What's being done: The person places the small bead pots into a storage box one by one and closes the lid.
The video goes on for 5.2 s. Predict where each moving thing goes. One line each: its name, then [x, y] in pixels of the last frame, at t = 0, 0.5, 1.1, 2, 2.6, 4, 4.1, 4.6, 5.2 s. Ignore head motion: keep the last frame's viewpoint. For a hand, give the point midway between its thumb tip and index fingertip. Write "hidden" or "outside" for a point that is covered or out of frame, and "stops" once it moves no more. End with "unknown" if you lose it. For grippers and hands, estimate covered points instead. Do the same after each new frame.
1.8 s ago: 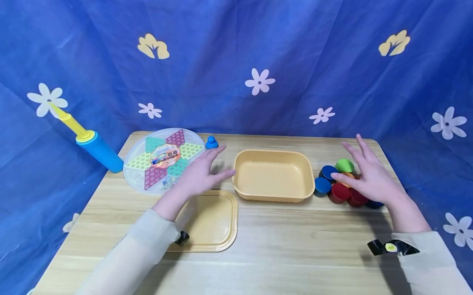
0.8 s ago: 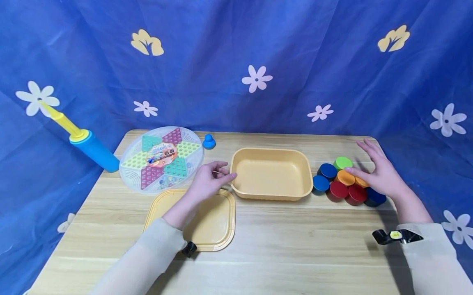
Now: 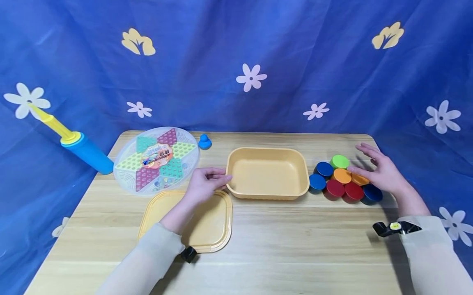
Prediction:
green bead pot: [340, 162] [340, 162] [339, 160] [341, 159] [339, 152] [285, 154] [281, 154] [261, 161] [246, 167]
right hand: [343, 158] [332, 157] [326, 158] [327, 158] [326, 150] [271, 155] [266, 156] [246, 162] [231, 169]

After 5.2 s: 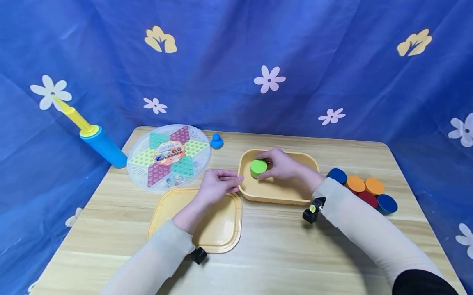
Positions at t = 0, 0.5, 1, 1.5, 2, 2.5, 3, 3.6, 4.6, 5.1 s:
blue bead pot: [337, 176] [337, 176] [337, 176] [337, 176] [337, 176] [337, 176] [337, 176] [337, 173] [331, 162] [310, 159]
right hand: [243, 170] [234, 171] [238, 168] [259, 163] [290, 157] [319, 159] [327, 171] [323, 173] [316, 161] [295, 158]

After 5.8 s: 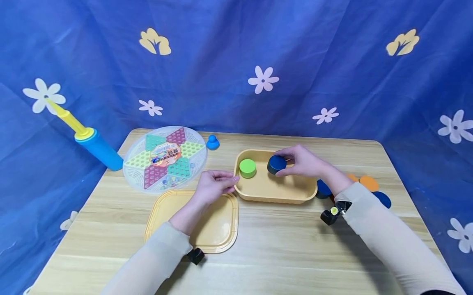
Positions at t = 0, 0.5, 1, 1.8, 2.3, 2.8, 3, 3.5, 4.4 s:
blue bead pot: [276, 165] [270, 169] [266, 169] stops
right hand: [262, 166] [255, 170] [250, 171] [251, 170] [267, 164] [292, 159] [302, 159] [313, 170] [309, 189]

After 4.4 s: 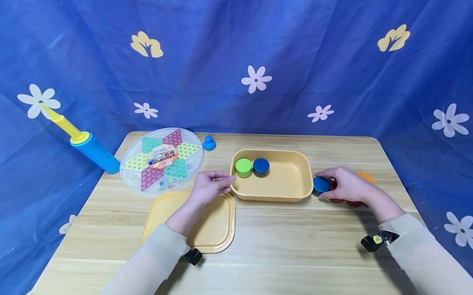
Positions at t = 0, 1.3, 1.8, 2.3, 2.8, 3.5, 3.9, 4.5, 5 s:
blue bead pot: [321, 186] [306, 161] [287, 162] [279, 167] stops
right hand: [305, 187] [293, 161] [274, 163] [265, 167] [263, 171] [261, 170] [271, 165] [296, 160] [321, 167]

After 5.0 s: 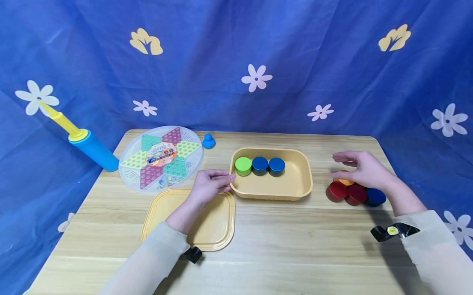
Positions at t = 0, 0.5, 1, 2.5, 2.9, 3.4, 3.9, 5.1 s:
orange bead pot: [344, 179] [344, 179] [343, 178] [336, 166] [323, 163] [304, 162] [296, 164] [290, 171]
right hand: [321, 166] [331, 172] [332, 177] [322, 165] [308, 162] [290, 162] [282, 165] [275, 172]

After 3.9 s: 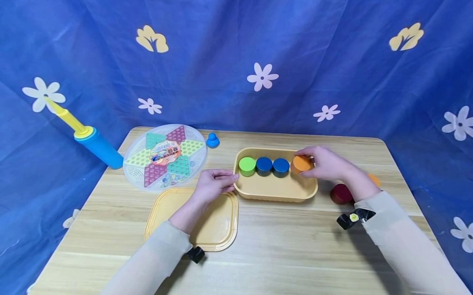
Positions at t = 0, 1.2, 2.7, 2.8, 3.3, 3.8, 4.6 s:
red bead pot: [341, 194] [341, 194] [341, 194] [341, 194] [341, 194] [342, 193] [330, 178]
right hand: [286, 166] [279, 173] [314, 168] [318, 172] [328, 189] [325, 194] [314, 179]

